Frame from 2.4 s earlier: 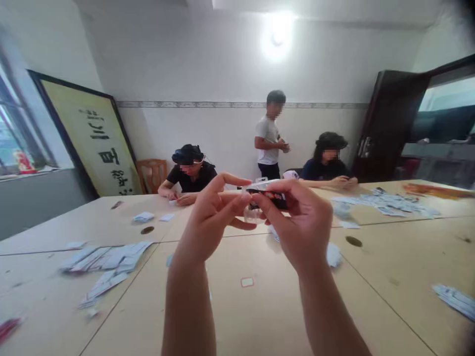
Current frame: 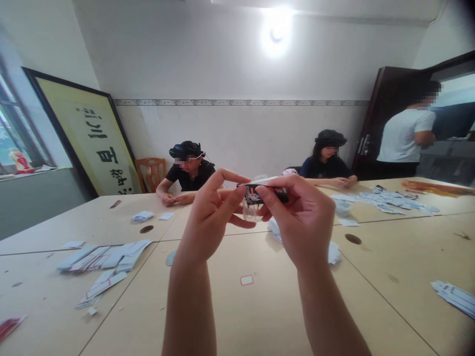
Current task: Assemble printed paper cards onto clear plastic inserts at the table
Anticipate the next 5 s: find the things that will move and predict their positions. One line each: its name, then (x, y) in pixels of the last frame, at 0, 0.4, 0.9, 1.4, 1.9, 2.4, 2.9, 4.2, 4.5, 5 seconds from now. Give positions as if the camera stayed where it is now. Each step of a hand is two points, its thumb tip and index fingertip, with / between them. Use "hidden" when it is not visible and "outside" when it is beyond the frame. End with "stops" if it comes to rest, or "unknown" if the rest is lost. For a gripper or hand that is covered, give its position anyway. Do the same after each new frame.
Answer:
black printed label card: (263, 194) (264, 194) (264, 193) (264, 193) (262, 191) (261, 192) (250, 189) (256, 187) stops
left hand: (251, 188)/(247, 187) (255, 185)/(248, 189) (258, 186)/(250, 189) (261, 191)/(249, 188) (257, 190)/(249, 190) (258, 190)/(252, 190) (248, 186)/(239, 187) (257, 198)/(240, 188) stops
right hand: (261, 191)/(263, 194) (261, 190)/(263, 192) (262, 189)/(264, 192) (262, 187)/(265, 192) (267, 184)/(263, 191) (273, 175)/(270, 197) (264, 187)/(278, 194) (270, 181)/(276, 197) (268, 181)/(276, 197) (270, 180)/(280, 196)

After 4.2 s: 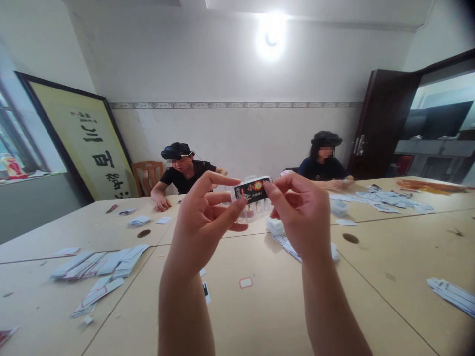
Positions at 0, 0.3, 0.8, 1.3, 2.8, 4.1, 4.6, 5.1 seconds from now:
black printed label card: (252, 190) (252, 190) (251, 189) (253, 191) (238, 188) hidden (202, 244) (203, 243)
clear plastic insert case: (251, 200) (252, 200) (250, 200) (252, 202) (239, 198) hidden (198, 248) (200, 247)
left hand: (253, 201)/(236, 191) (254, 201)/(237, 192) (254, 200)/(237, 191) (255, 199)/(239, 192) (235, 195)/(226, 185) unknown
right hand: (266, 184)/(272, 199) (265, 183)/(272, 199) (266, 182)/(277, 198) (269, 181)/(276, 186) (256, 187)/(261, 194) (233, 213)/(237, 205) (225, 218)/(230, 210) (213, 236)/(217, 241)

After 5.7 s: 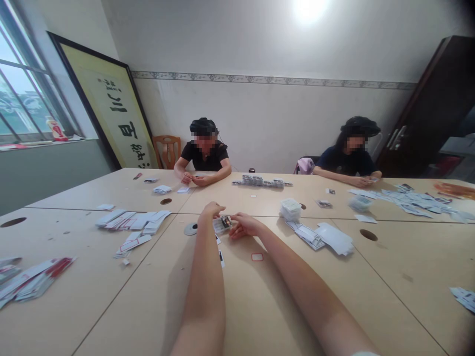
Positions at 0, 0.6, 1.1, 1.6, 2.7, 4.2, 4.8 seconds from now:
black printed label card: (226, 222) (225, 219) (225, 220) (216, 216) stops
black printed card with white backing: (221, 258) (221, 258) (221, 258) (221, 258) (212, 265) (223, 225) (246, 194)
left hand: (226, 208)/(222, 210) (224, 207)/(219, 211) (224, 208)/(218, 211) (219, 208)/(212, 212) unknown
right hand: (230, 216)/(231, 220) (230, 215)/(233, 217) (228, 217)/(232, 219) (220, 217)/(227, 217) (212, 275)/(207, 253) (225, 236)/(226, 221) (245, 200)/(250, 194)

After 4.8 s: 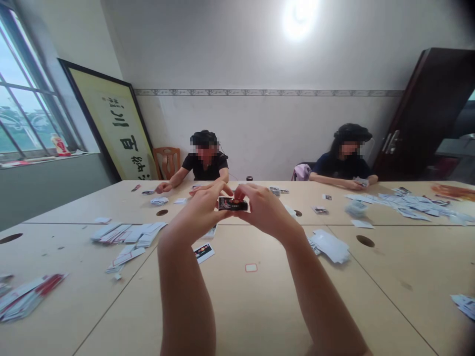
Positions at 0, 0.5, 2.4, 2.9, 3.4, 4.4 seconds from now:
black printed card with white backing: (234, 205) (229, 194) (136, 161) (204, 174) (247, 201) (242, 163)
clear plastic insert case: hidden (286, 211) (286, 211) (278, 178) (240, 185) (252, 170)
left hand: (237, 209)/(235, 199) (233, 200)/(224, 193) (146, 165)/(129, 155) (206, 176)/(204, 172) (228, 183)/(227, 197) (264, 195)/(260, 178)
right hand: (233, 210)/(238, 205) (273, 197)/(278, 189) (288, 207)/(291, 196) (280, 179)/(279, 172) (253, 190)/(245, 194) (252, 182)/(261, 159)

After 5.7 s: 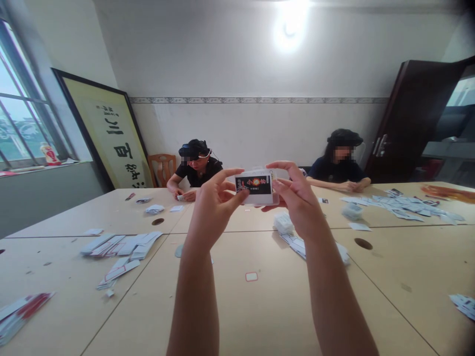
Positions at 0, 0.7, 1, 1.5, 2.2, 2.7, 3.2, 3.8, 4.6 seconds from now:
black printed card with white backing: (255, 189) (263, 189) (262, 191) (262, 189) (261, 191) (257, 189) (251, 187) (270, 177) (262, 185)
clear plastic insert case: (261, 186) (264, 192) (265, 193) (265, 191) (262, 186) (257, 183) (246, 181) (216, 182) (248, 226)
left hand: (249, 190)/(246, 174) (251, 183)/(249, 176) (254, 187)/(249, 169) (251, 187)/(249, 173) (253, 185)/(245, 171) (250, 185)/(242, 172) (242, 181)/(232, 172) (216, 173)/(203, 169) (258, 190)/(262, 187)
right hand: (272, 179)/(268, 169) (269, 180)/(268, 174) (268, 182)/(270, 174) (272, 180)/(273, 172) (269, 182)/(268, 172) (263, 183)/(271, 175) (267, 181)/(269, 189) (285, 178)/(286, 187) (268, 183)/(270, 192)

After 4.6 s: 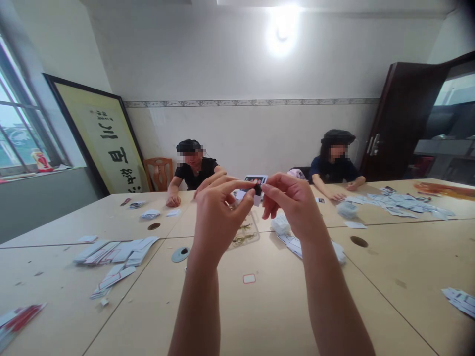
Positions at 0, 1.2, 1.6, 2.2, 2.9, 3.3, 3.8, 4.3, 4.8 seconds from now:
black printed card with white backing: (255, 188) (261, 182) (256, 187) (259, 188) (258, 197) (256, 197) (258, 200) (260, 199) (264, 192)
clear plastic insert case: (242, 228) (245, 230) (242, 228) (244, 228) (243, 235) (242, 238) (243, 237) stops
left hand: (252, 193)/(256, 190) (255, 194)/(259, 189) (253, 192)/(256, 195) (251, 195)/(256, 200) (249, 200)/(258, 205) (253, 206)/(256, 215) (251, 207)/(255, 217) (252, 205)/(259, 213) (255, 205)/(260, 208)
right hand: (261, 185)/(264, 194) (258, 187)/(262, 197) (256, 193)/(257, 200) (255, 193)/(259, 206) (261, 194)/(260, 212) (257, 202)/(258, 217) (259, 205)/(262, 220) (263, 201)/(264, 218) (265, 204)/(264, 218)

